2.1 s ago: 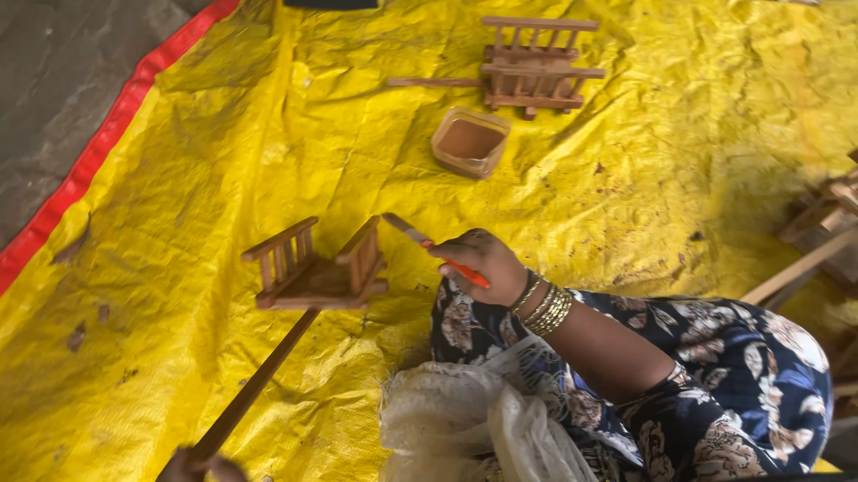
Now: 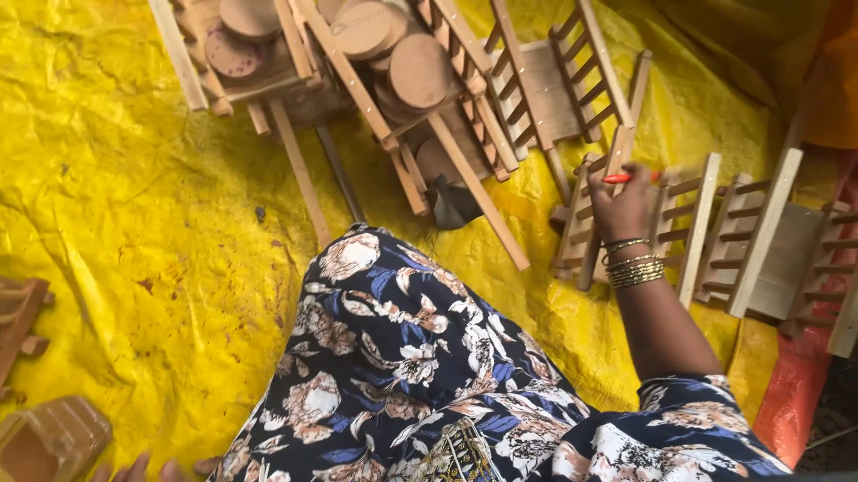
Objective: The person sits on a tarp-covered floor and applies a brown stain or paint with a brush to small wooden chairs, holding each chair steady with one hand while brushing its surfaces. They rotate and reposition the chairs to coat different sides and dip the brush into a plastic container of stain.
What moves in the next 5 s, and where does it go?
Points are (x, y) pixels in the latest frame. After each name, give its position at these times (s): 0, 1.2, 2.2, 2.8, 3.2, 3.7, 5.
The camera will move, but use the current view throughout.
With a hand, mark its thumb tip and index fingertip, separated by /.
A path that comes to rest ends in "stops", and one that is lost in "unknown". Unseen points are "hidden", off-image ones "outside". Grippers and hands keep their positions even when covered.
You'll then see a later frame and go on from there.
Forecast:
paintbrush with orange-red handle: (625, 178) hidden (156, 193) (54, 243) (45, 398) (76, 382) (79, 332)
pale wooden cart with long handle: (638, 230) (529, 162) (249, 249) (271, 252) (260, 276) (246, 279) (257, 282)
left hand: (172, 445)/(152, 441) (195, 348)/(191, 338) (244, 325)/(230, 300) (254, 287)/(267, 283) (243, 296)/(261, 290) (241, 301)/(244, 291) (237, 298)/(247, 290)
right hand: (589, 179)/(623, 166) (453, 111)/(451, 70) (199, 219)/(160, 219) (58, 272)/(42, 263) (40, 412)/(40, 397) (61, 396)/(67, 382) (51, 337)/(64, 322)

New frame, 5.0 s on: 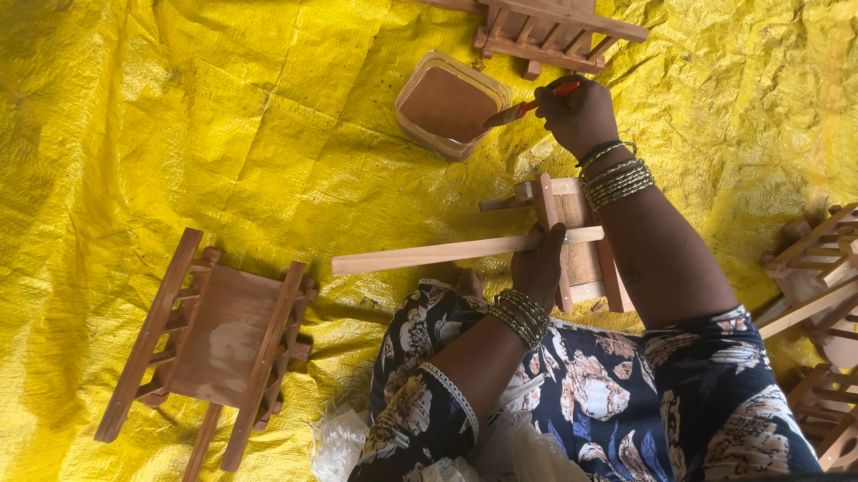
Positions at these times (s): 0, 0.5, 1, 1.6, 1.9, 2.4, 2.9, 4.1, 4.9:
paintbrush with orange-red handle: (531, 104) (536, 108) (551, 106) (627, 230) (599, 204) (596, 205) (598, 231) (605, 215) (612, 233)
pale wooden cart with long handle: (579, 245) (571, 242) (554, 231) (541, 205) (524, 195) (520, 197) (521, 196) (531, 200) (530, 195)
left hand: (561, 229)/(561, 231) (546, 223)/(550, 222) (523, 204)/(522, 212) (490, 181)/(495, 185) (471, 173)/(477, 173) (464, 179)/(469, 178) (468, 179)/(471, 178) (478, 183)/(478, 179) (480, 181)/(482, 178)
right hand: (532, 86)/(537, 89) (545, 90)/(546, 93) (589, 98)/(576, 95) (655, 237)/(646, 228) (611, 206)/(604, 199) (596, 219)/(596, 203) (598, 252)/(599, 236) (600, 237)/(602, 224) (604, 261)/(610, 242)

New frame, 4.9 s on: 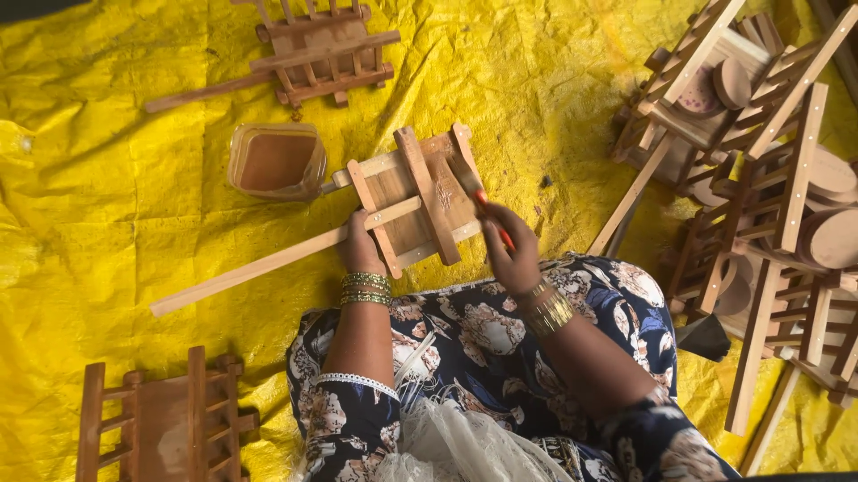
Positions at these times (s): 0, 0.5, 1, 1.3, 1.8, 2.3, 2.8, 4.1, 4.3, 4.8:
paintbrush with orange-red handle: (481, 198) (501, 229) (490, 239) (471, 214) (459, 224) (463, 221) (469, 234) (483, 209) (499, 246) (484, 199)
left hand: (363, 209)/(369, 205) (361, 211)/(367, 206) (362, 212)/(366, 209) (359, 210)/(364, 204) (357, 211)/(362, 206) (360, 209)/(362, 205) (356, 212)/(357, 208) (370, 209)/(363, 200) (375, 211)/(366, 197) (384, 212)/(371, 196)
right hand: (487, 224)/(485, 206) (515, 243)/(509, 235) (493, 248)/(496, 245) (477, 232)/(477, 218) (468, 241)/(466, 228) (467, 240)/(467, 224) (480, 251)/(477, 244) (488, 220)/(488, 216) (510, 260)/(508, 251) (491, 218)/(493, 207)

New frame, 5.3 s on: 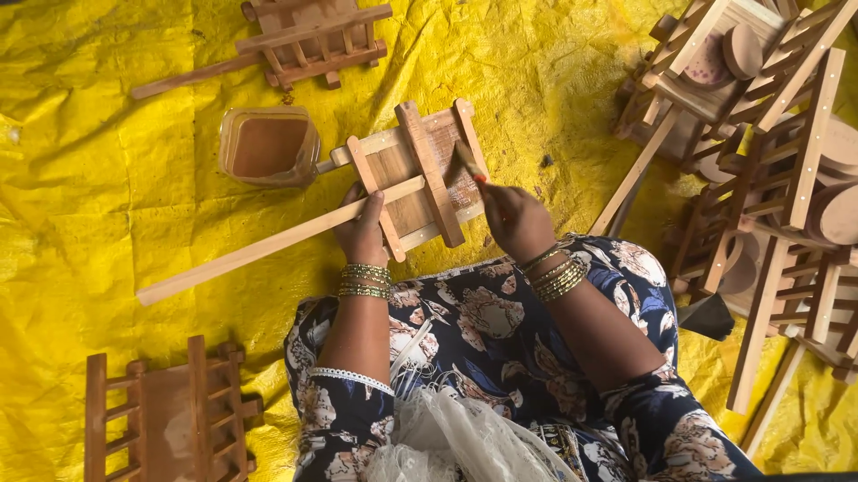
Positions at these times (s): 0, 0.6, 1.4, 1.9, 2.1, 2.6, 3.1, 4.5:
paintbrush with orange-red handle: (481, 181) (486, 229) (475, 242) (478, 230) (491, 215) (491, 206) (482, 150) (479, 167)
left hand: (378, 192)/(364, 178) (372, 190)/(360, 177) (361, 191)/(351, 179) (359, 190)/(351, 176) (360, 189)/(352, 176) (363, 189)/(354, 175) (375, 188)/(364, 172) (378, 189)/(367, 173)
right hand: (488, 202)/(488, 191) (489, 255)/(490, 237) (486, 268)/(482, 242) (488, 257)/(485, 238) (492, 255)/(491, 242) (493, 241)/(490, 229) (486, 170)/(487, 159) (488, 189)/(487, 178)

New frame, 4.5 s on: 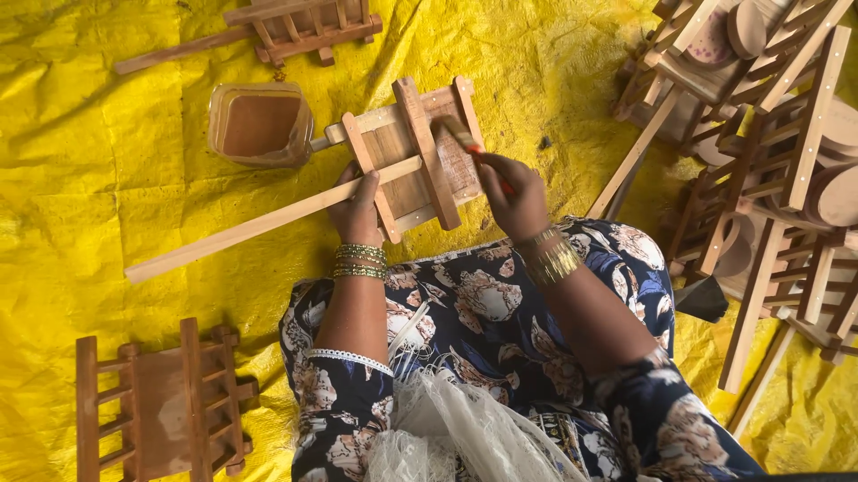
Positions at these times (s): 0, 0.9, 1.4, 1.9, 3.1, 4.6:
paintbrush with orange-red handle: (476, 150) (477, 215) (485, 194) (483, 214) (490, 211) (472, 212)
pale wooden cart with long handle: (414, 158) (403, 161) (401, 159) (396, 158) (389, 157) (390, 162)
left hand: (373, 172)/(361, 155) (358, 177)/(348, 160) (357, 175)/(345, 160) (353, 175)/(345, 160) (347, 176)/(338, 162) (337, 170)/(331, 164)
right hand: (486, 172)/(484, 161) (483, 235)/(482, 221) (487, 221)/(487, 205) (487, 238)/(486, 224) (491, 240)/(492, 226) (484, 239)/(480, 216)

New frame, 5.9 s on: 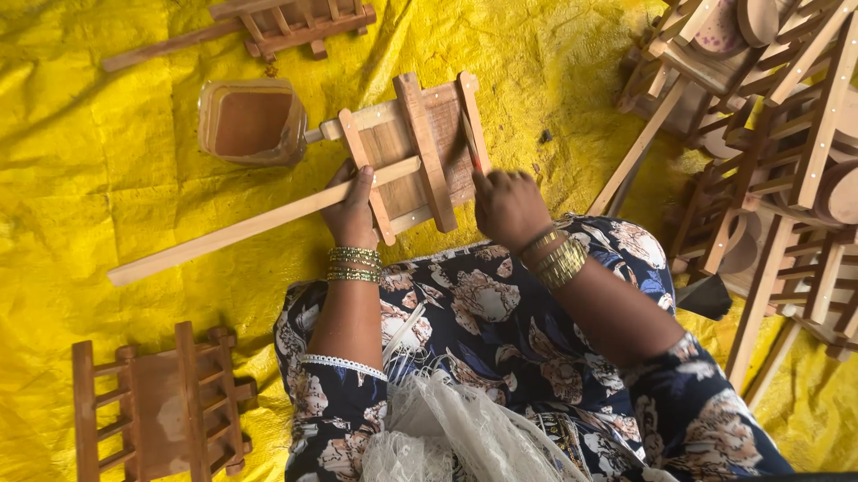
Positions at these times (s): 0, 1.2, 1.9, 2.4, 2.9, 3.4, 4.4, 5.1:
paintbrush with orange-red handle: (477, 163) (488, 154) (458, 159) (497, 150) (505, 199) (484, 150) (508, 209) (490, 175)
left hand: (367, 168)/(354, 155) (361, 161)/(352, 147) (350, 166)/(341, 151) (350, 164)/(343, 151) (356, 165)/(349, 151) stops
right hand: (481, 193)/(477, 176) (488, 189)/(491, 165) (464, 176)/(461, 158) (503, 181)/(499, 163) (512, 215)/(507, 204) (487, 171)/(486, 163) (510, 231)/(506, 216) (492, 197)/(493, 185)

